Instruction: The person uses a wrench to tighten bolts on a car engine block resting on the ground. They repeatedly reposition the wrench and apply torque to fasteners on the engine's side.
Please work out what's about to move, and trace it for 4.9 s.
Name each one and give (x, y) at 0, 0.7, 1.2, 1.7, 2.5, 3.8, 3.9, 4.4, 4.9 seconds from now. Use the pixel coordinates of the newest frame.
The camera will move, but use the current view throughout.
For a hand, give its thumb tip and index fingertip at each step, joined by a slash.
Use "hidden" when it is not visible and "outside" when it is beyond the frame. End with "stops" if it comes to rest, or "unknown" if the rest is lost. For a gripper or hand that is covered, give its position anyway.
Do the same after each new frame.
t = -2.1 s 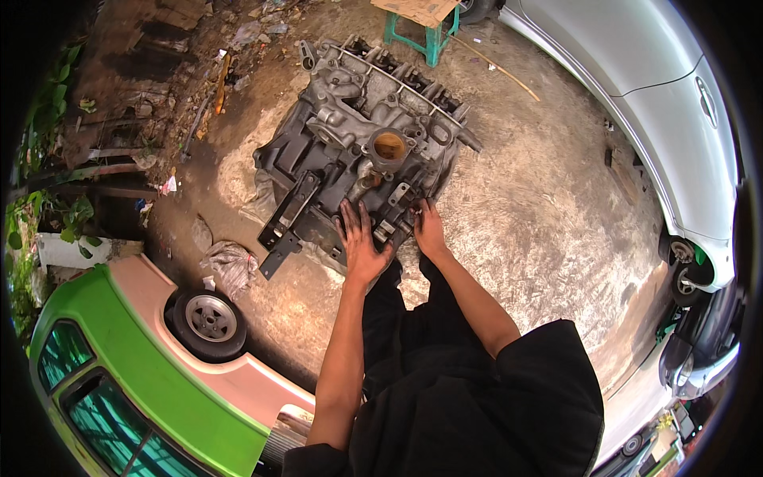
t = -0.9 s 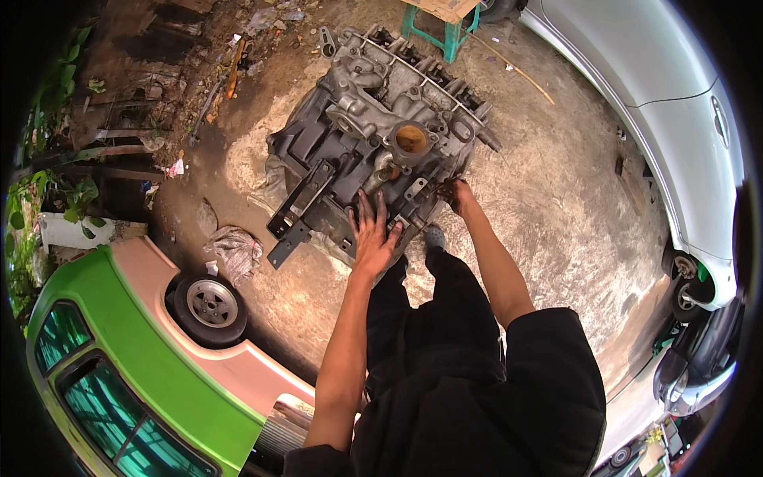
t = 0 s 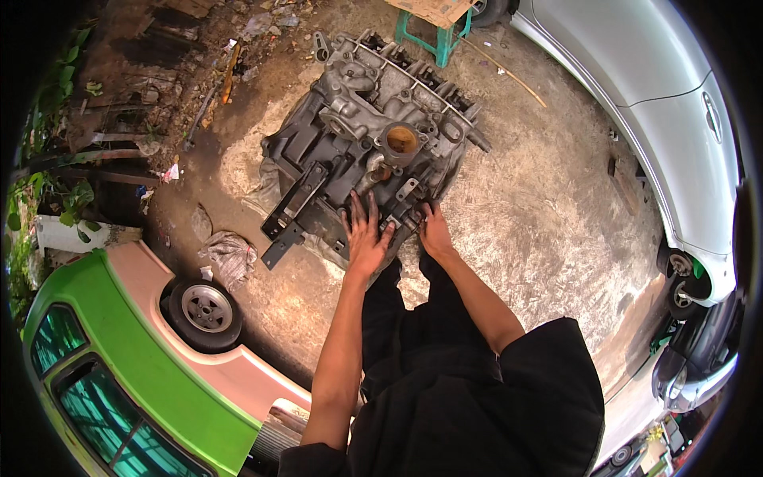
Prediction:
small dark metal wrench: (423, 212) (441, 191) (434, 196) (424, 211) (434, 197) (442, 198) (439, 195) (433, 191) (430, 205)
right hand: (422, 223)/(423, 201) (442, 184)/(443, 186) (433, 181)/(430, 182) (423, 215)/(429, 202) (439, 190)/(437, 187) (443, 192)/(441, 192) (442, 186)/(440, 188) (432, 183)/(429, 179) (426, 204)/(433, 194)

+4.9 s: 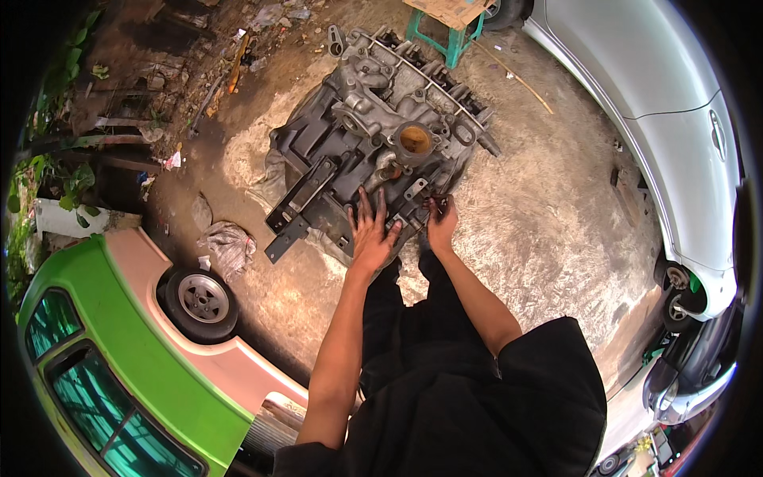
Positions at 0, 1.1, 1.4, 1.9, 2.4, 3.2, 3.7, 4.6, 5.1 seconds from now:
small dark metal wrench: (435, 205) (439, 193) (440, 196) (446, 192) (438, 213) (438, 194) (446, 187) (448, 198) (440, 196)
right hand: (431, 204)/(438, 195) (441, 187)/(436, 185) (441, 184)/(436, 185) (440, 187)/(441, 184) (435, 219)/(437, 203) (439, 179)/(430, 182) (441, 184)/(441, 182) (446, 196)/(446, 192) (440, 185)/(434, 185)

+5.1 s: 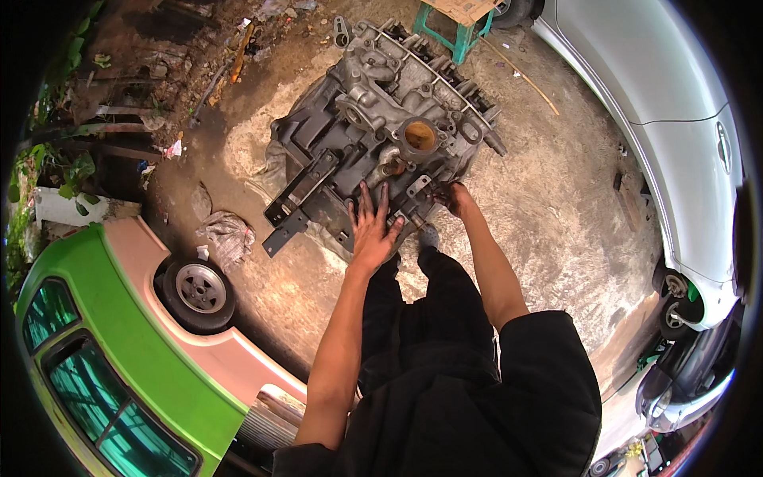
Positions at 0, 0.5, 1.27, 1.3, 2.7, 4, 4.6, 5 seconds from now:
small dark metal wrench: (442, 193) (451, 186) (458, 198) (456, 198) (447, 191) (443, 189) (444, 196) (435, 212)
right hand: (443, 182)/(436, 182) (446, 184)/(447, 181) (452, 199)/(454, 193) (452, 197)/(454, 191) (439, 190)/(443, 184) (446, 181)/(438, 179) (437, 192)/(440, 189) (434, 212)/(435, 205)

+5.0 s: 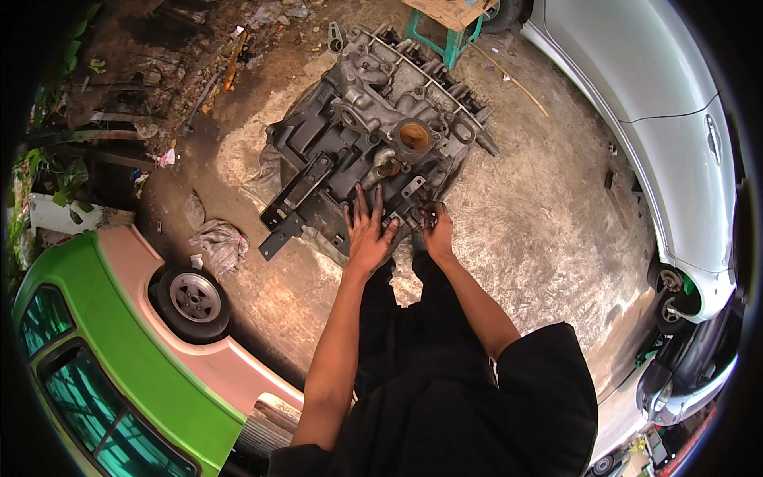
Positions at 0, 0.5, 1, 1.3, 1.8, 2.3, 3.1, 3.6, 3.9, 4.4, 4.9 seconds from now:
small dark metal wrench: (429, 215) (444, 198) (435, 191) (436, 192) (433, 193) (421, 215) (436, 194) (435, 194) (441, 198) (438, 209) (438, 196)
right hand: (428, 215)/(428, 207) (443, 194)/(445, 190) (435, 184)/(432, 183) (434, 181)/(430, 183) (433, 183)/(433, 182) (423, 222)/(425, 204) (436, 186)/(431, 184) (434, 182)/(432, 183) (431, 199)/(435, 194) (434, 213)/(437, 202) (441, 186)/(434, 186)

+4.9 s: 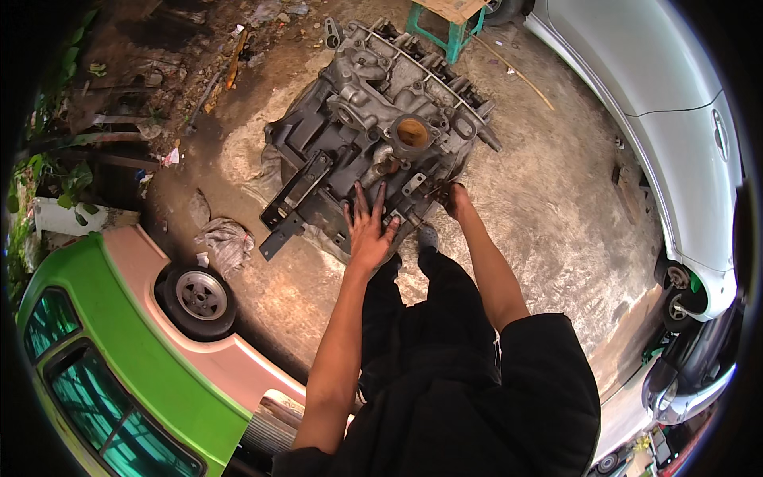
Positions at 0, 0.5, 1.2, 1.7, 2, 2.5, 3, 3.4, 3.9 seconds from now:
small dark metal wrench: (442, 192) (443, 190) (437, 201) (448, 196) (444, 194) (440, 192) (443, 190) (430, 208) (445, 189)
right hand: (445, 181)/(437, 181) (444, 177)/(437, 179) (428, 203)/(435, 193) (443, 202)/(449, 191) (447, 182)/(443, 182) (438, 176)/(432, 180) (440, 188)/(438, 187) (430, 214)/(435, 197) (447, 178)/(444, 178)

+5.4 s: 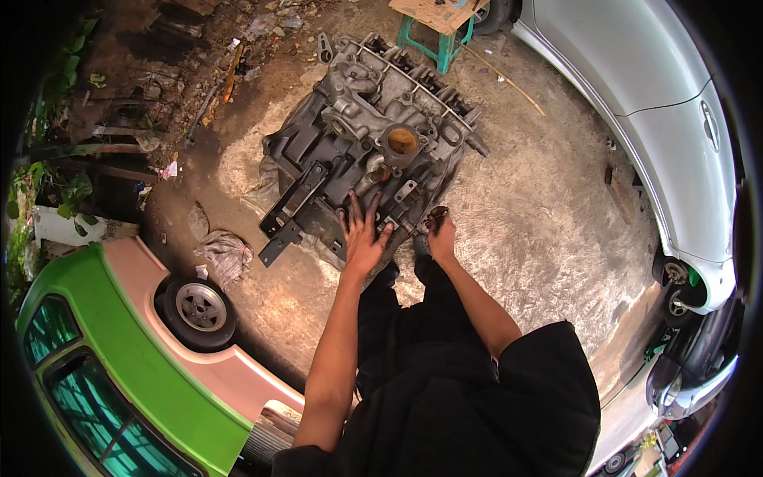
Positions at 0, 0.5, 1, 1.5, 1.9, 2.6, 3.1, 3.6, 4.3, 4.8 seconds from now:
small dark metal wrench: (434, 218) (436, 198) (434, 199) (435, 200) (437, 210) (435, 197) (442, 189) (436, 212) (437, 201) (435, 199)
right hand: (434, 219)/(434, 212) (436, 190)/(434, 188) (433, 187)/(426, 189) (427, 202)/(432, 193) (433, 211)/(438, 203) (435, 185)/(430, 186) (439, 185)/(435, 185) (432, 210)/(435, 203) (437, 188)/(430, 189) (434, 187)/(430, 188)

